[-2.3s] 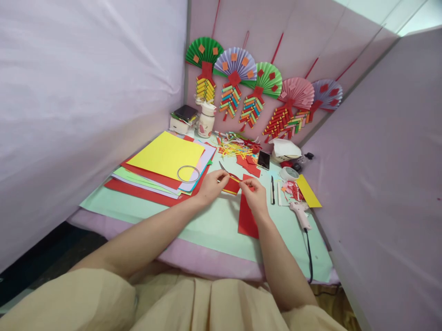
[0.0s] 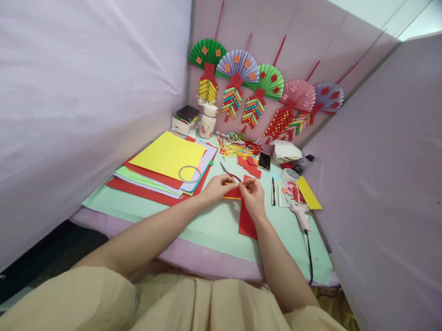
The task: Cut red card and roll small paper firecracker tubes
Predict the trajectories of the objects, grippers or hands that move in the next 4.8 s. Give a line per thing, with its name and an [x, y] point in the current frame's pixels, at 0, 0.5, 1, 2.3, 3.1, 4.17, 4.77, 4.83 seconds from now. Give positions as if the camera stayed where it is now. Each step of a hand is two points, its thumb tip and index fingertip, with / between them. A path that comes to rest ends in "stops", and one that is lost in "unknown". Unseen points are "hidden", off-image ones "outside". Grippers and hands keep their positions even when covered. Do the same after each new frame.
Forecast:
small red card with yellow trim: [233, 193] [232, 190] [235, 188] [231, 188] [234, 189] [231, 182] [226, 180] [226, 179]
right hand: [242, 185]/[246, 184] [242, 185]/[242, 181] [240, 186]/[240, 188] [247, 175]/[249, 174] [242, 181]/[243, 179] [245, 179]/[244, 177] [236, 184]/[231, 183] [236, 184]/[230, 184]

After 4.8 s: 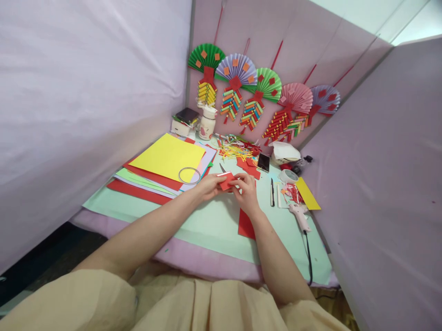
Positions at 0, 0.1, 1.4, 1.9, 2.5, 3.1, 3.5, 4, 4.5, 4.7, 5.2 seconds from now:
small red card with yellow trim: [226, 181] [225, 180] [229, 200] [228, 191] [228, 195] [228, 195] [224, 193] [226, 194] [222, 195] [224, 198] [225, 197]
thin red rolling stick: hidden hidden hidden hidden hidden [224, 132] [230, 176] [226, 183] [225, 189] [223, 190] hidden
left hand: [228, 175]/[231, 178] [227, 177]/[230, 176] [230, 204]/[235, 197] [228, 193]/[230, 187] [225, 199]/[230, 193] [225, 198]/[229, 193] [225, 196]/[230, 189] [233, 187]/[231, 185] [230, 191]/[229, 190] [226, 193]/[228, 189] [228, 203]/[224, 196]
right hand: [235, 185]/[230, 184] [235, 185]/[229, 185] [240, 181]/[239, 186] [240, 178]/[239, 183] [219, 139]/[222, 139] [221, 133]/[224, 134] [228, 175]/[227, 174] [232, 190]/[227, 187] [224, 203]/[223, 194] [226, 203]/[224, 199] [222, 202]/[223, 203]

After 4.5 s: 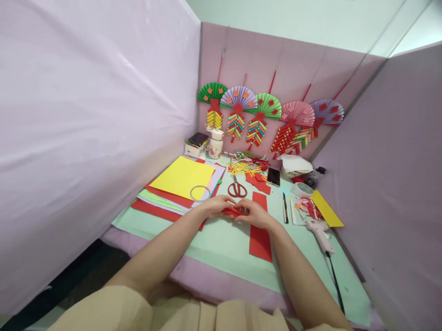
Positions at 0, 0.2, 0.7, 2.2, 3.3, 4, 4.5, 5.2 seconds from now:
left hand: [239, 208]/[238, 207] [235, 210]/[238, 206] [238, 221]/[234, 213] [235, 217]/[236, 215] [231, 211]/[230, 214] stops
right hand: [234, 221]/[232, 211] [236, 220]/[234, 217] [232, 220]/[233, 220] [237, 215]/[238, 216] stops

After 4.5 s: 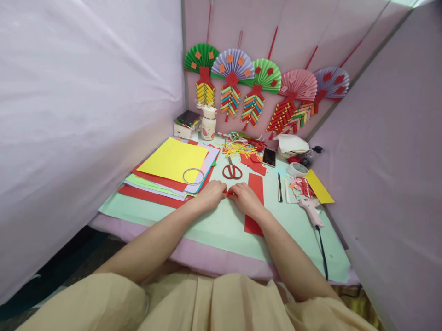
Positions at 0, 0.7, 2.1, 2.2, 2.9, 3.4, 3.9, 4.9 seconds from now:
small red card with yellow trim: [229, 194] [229, 195] [231, 193] [230, 192] [230, 190] [229, 189] [229, 186] [235, 176]
left hand: [226, 194]/[224, 193] [226, 195]/[224, 194] [225, 197]/[224, 198] [225, 197]/[225, 198] [226, 189]/[226, 191] [226, 187]/[224, 191] [227, 185]/[224, 187] [233, 172]/[229, 168]
right hand: [229, 195]/[230, 195] [231, 195]/[231, 195] [231, 191]/[231, 196] [232, 191]/[231, 196] [231, 190]/[229, 191] [232, 187]/[229, 188] [229, 186]/[227, 186] [236, 174]/[235, 174]

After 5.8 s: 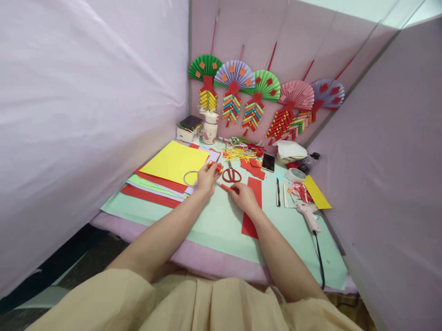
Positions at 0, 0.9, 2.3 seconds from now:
thin red rolling stick: [217, 169] [231, 174] [230, 176]
left hand: [218, 163]/[216, 165] [234, 180]/[237, 174] [233, 181]/[234, 181]
right hand: [231, 188]/[232, 188] [234, 184]/[232, 174] [232, 187]/[229, 173]

